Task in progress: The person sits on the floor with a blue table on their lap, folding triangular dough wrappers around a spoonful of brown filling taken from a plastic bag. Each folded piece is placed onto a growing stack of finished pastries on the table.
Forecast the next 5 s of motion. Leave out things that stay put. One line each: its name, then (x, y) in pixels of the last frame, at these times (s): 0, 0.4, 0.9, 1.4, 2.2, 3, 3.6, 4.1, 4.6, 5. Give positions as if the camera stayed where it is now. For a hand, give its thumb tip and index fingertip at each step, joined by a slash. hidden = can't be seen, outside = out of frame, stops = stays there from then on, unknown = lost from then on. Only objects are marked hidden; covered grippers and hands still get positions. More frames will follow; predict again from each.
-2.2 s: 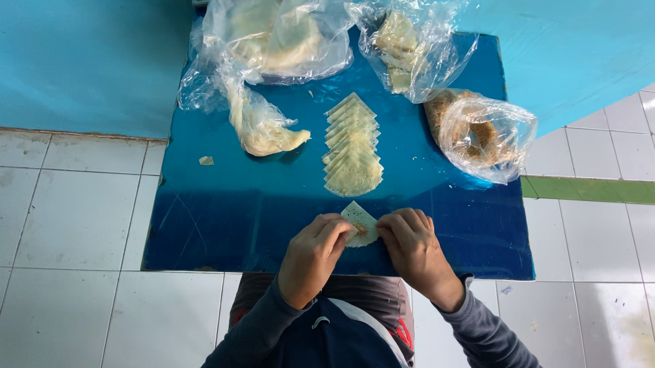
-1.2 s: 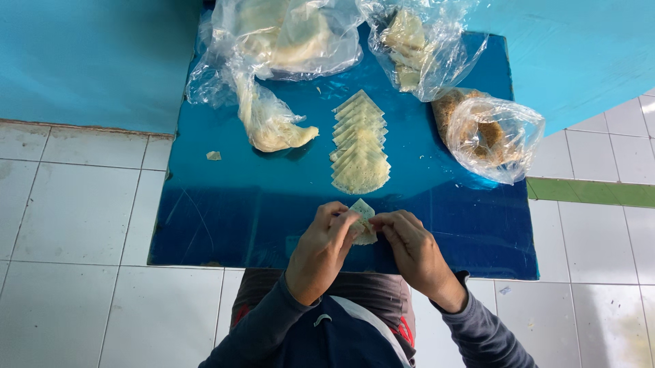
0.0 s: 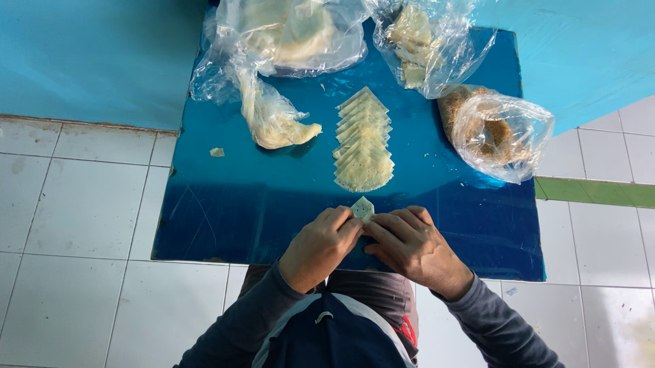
triangular dough wrapper: (362, 213) (362, 214) (366, 212) (363, 212) (364, 211) (362, 208) (356, 213) (353, 209) (545, 287) hidden
left hand: (365, 235)/(358, 222) (358, 236)/(359, 221) (362, 218)/(353, 213) (357, 229)/(355, 218) (358, 219)/(350, 215) (356, 218)/(352, 208) (346, 214)/(348, 198) (348, 215)/(348, 199) (343, 217)/(343, 199) (338, 217)/(337, 199)
right hand: (371, 248)/(366, 225) (374, 232)/(371, 218) (369, 231)/(368, 218) (366, 227)/(366, 222) (367, 225)/(367, 216) (370, 219)/(369, 205) (363, 233)/(367, 203) (362, 215)/(363, 201) (547, 281)/(544, 278) (467, 240)/(467, 236)

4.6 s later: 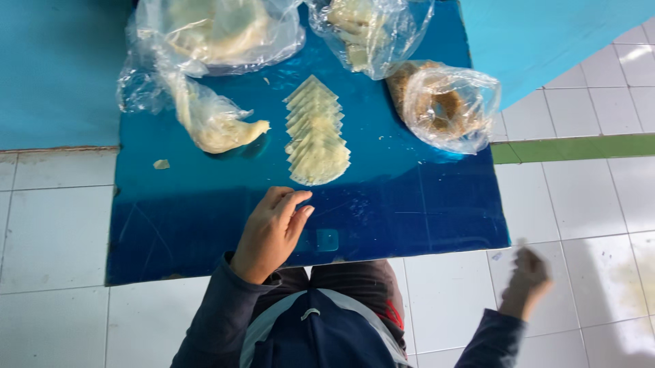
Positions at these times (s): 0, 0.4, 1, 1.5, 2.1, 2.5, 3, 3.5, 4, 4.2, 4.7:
triangular dough wrapper: (319, 164) (319, 164) (319, 164) (319, 164) (316, 156) (313, 158) (354, 131) (331, 200) stops
left hand: (310, 210)/(308, 192) (307, 210)/(303, 193) (305, 204)/(301, 186) (300, 195)/(298, 183) (316, 195)/(308, 171) (320, 191)/(318, 165) (318, 194)/(315, 171) (318, 202)/(311, 185) (315, 204)/(310, 194) stops
right hand: (522, 241)/(519, 239) (443, 213)/(443, 208) (552, 213)/(559, 210) (328, 186)/(318, 170) (333, 161)/(327, 152) (329, 168)/(327, 152) (366, 150)/(364, 141) (406, 167)/(403, 161) (460, 131)/(465, 122) (472, 131)/(474, 125) (472, 130)/(470, 128)

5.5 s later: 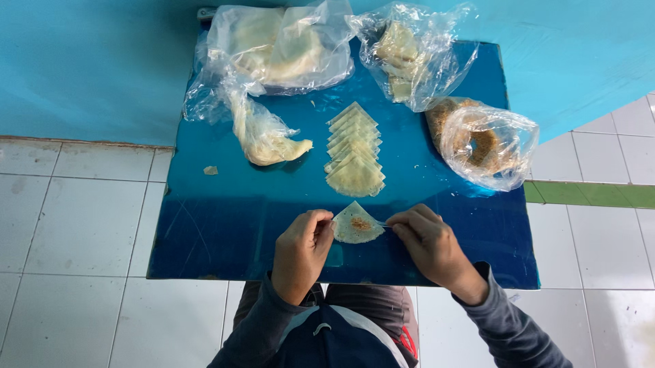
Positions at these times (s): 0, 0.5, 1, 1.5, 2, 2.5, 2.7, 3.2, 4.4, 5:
small clear plastic spoon: (375, 223) (370, 229) (395, 212) (484, 168) hidden hidden hidden hidden hidden hidden
left hand: (334, 225)/(329, 215) (335, 225)/(331, 217) (336, 228)/(333, 220) (335, 227)/(336, 215) (341, 236)/(345, 222) (344, 238)/(348, 221) (344, 237)/(347, 220) (348, 238)/(350, 220) (349, 223)/(344, 217) (347, 228)/(343, 219)
right hand: (398, 227)/(393, 221) (399, 244)/(384, 226) (434, 227)/(429, 218) (468, 197)/(473, 178) (381, 237)/(377, 224) (383, 229)/(377, 222) (374, 232)/(368, 223) (359, 238)/(362, 223) (360, 223)/(361, 215) (354, 226)/(352, 219)

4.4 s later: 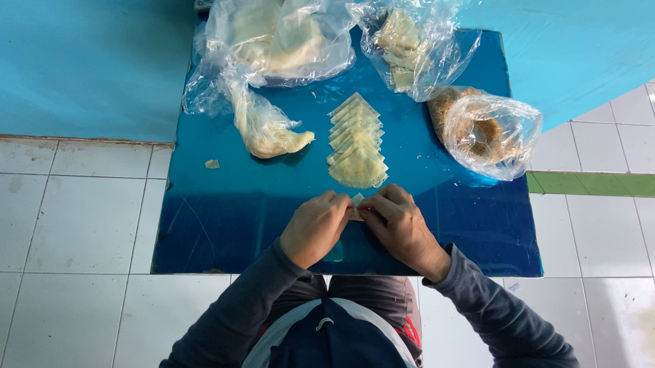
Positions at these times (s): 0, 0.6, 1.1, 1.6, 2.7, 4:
left hand: (351, 215)/(347, 209) (350, 220)/(346, 211) (353, 210)/(344, 202) (352, 204)/(345, 199) (347, 212)/(345, 197) (341, 217)/(337, 196)
right hand: (363, 214)/(364, 207) (357, 218)/(355, 211) (359, 215)/(360, 207) (362, 210)/(362, 200) (360, 221)/(358, 190) (479, 237)/(479, 234)

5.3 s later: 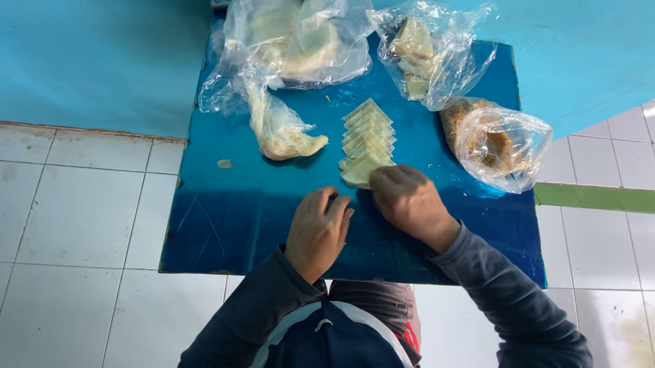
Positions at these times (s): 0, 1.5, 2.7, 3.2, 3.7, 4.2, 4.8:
triangular dough wrapper: (363, 173) (376, 213) (363, 215) stops
small clear plastic spoon: hidden (500, 164) (511, 173) (386, 212) (380, 218) (392, 208) (511, 162)
left hand: (352, 212)/(345, 196) (357, 217)/(351, 214) (340, 217)/(337, 211) (341, 217)/(339, 209) (341, 218)/(339, 210) (342, 219)/(340, 209) (343, 216)/(346, 205)
right hand: (376, 189)/(376, 181) (493, 171)/(504, 166) (533, 186)/(524, 180) (417, 224)/(413, 219) (409, 230)/(396, 213) (413, 217)/(410, 209) (507, 175)/(521, 164)

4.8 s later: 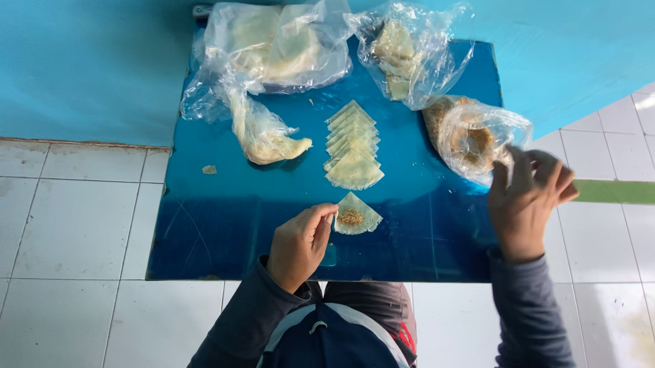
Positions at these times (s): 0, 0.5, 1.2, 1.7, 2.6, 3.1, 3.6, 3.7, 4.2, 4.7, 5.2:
triangular dough wrapper: (356, 216) (354, 215) (353, 215) (353, 211) (354, 208) (353, 215) (354, 212) (353, 211) (350, 211) (349, 211) (347, 203)
left hand: (331, 217)/(334, 206) (340, 225)/(342, 213) (343, 228)/(349, 213) (344, 231)/(350, 215) (348, 230)/(347, 214) (349, 217)/(341, 210) (350, 229)/(344, 219) (348, 224)/(343, 218) (348, 221)/(341, 211) (346, 220)/(340, 213) (345, 209)/(341, 202)
right hand: (493, 170)/(505, 158) (377, 222)/(379, 215) (370, 222)/(364, 216) (358, 232)/(356, 216) (362, 226)/(358, 215) (358, 222)/(358, 214) (354, 228)/(352, 217) (355, 227)/(353, 216) (354, 227)/(355, 218) (357, 221)/(353, 211) (370, 221)/(356, 195)

